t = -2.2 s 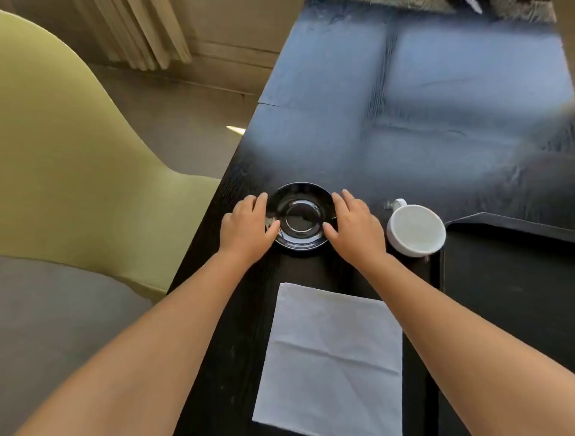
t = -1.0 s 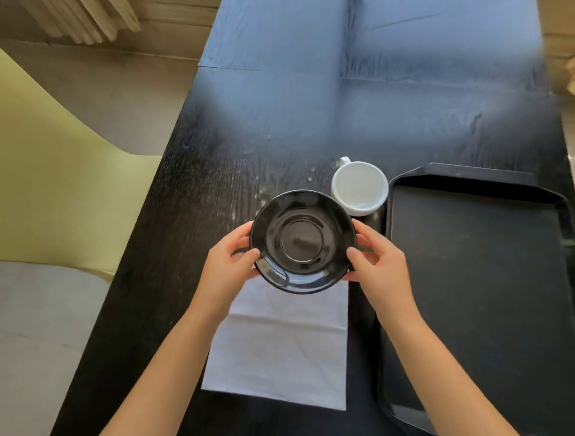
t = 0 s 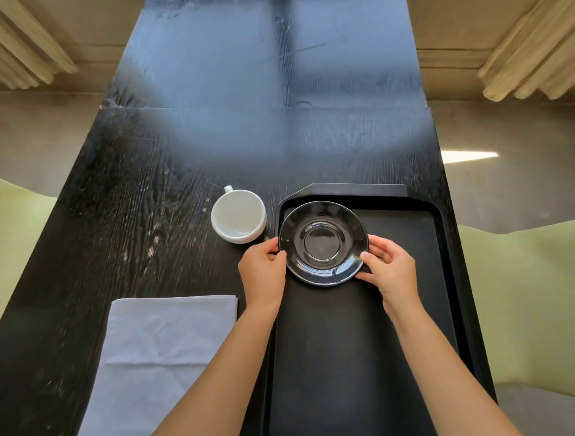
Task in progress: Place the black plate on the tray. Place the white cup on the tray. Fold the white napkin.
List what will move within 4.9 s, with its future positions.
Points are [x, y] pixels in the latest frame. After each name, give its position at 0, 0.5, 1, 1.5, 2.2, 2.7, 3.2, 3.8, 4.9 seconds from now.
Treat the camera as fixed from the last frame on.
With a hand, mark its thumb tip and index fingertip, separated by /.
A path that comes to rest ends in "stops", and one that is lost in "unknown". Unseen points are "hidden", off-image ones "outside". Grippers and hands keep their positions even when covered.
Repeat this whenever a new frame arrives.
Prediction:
white cup: [239, 215] [239, 215] [239, 215] [238, 226] [298, 402] [299, 420] [298, 415] stops
white napkin: [162, 362] [162, 362] [162, 362] [162, 362] [162, 362] [162, 362] [162, 362] [172, 362] [132, 417]
left hand: [280, 251]/[281, 236] [280, 250]/[279, 243] [222, 263]/[229, 228] [225, 244]/[217, 255] [283, 432]/[279, 418] outside/[281, 435] outside/[154, 432] outside/[126, 409] [68, 385]/[83, 372]
right hand: [362, 255]/[363, 236] [365, 253]/[369, 236] [275, 248]/[258, 222] [270, 243]/[271, 240] [329, 424]/[331, 416] outside/[331, 435] outside outside/[221, 413] [193, 401]/[197, 399]

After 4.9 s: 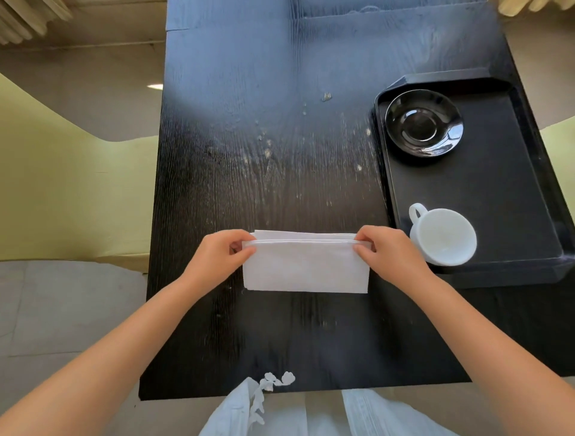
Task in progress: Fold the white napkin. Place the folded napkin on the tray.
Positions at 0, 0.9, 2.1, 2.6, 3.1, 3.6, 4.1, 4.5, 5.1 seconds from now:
white napkin: [306, 263] [304, 250] [305, 254] [301, 254] [348, 218] [508, 164] [495, 175] stops
left hand: [254, 244]/[257, 237] [299, 253]/[297, 225] [257, 253]/[243, 239] [248, 247]/[255, 249] [284, 208]/[291, 208] [459, 118]/[468, 121] [508, 124]/[498, 128] [510, 171]/[515, 128] [512, 175]/[529, 137]
right hand: [356, 242]/[356, 242] [311, 253]/[315, 224] [361, 252]/[359, 243] [355, 251]/[350, 245] [429, 207]/[440, 190] outside [541, 208]/[533, 203] [511, 220]/[528, 208] [541, 195]/[516, 198]

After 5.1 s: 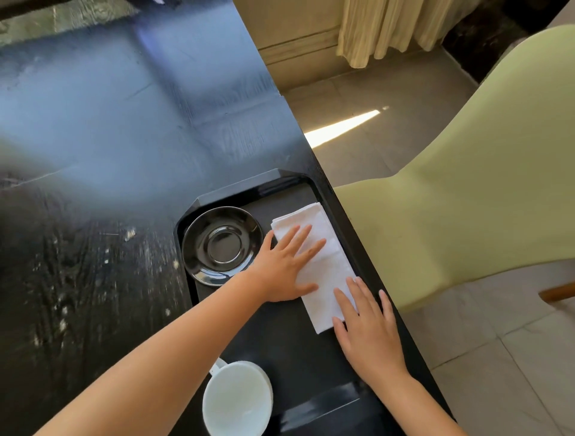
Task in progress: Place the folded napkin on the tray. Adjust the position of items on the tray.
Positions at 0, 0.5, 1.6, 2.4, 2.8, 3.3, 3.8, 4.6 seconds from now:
white cup: [237, 399] [237, 399] [237, 399] [255, 362] [255, 349] [258, 355] stops
white napkin: [319, 268] [322, 260] [322, 260] [322, 260] [322, 260] [322, 260] [320, 267] [309, 277]
left hand: [318, 281]/[324, 234] [229, 301]/[221, 263] [222, 381]/[219, 335] [247, 411]/[241, 406] [248, 398]/[243, 388] [250, 371]/[247, 343] [326, 279]/[344, 246] [310, 294]/[332, 257]
right hand: [341, 306]/[341, 295] [268, 294]/[255, 265] [272, 362]/[258, 342] [275, 384]/[281, 394] [270, 377]/[276, 378] [301, 349]/[297, 327] [325, 323]/[336, 285] [309, 347]/[323, 304]

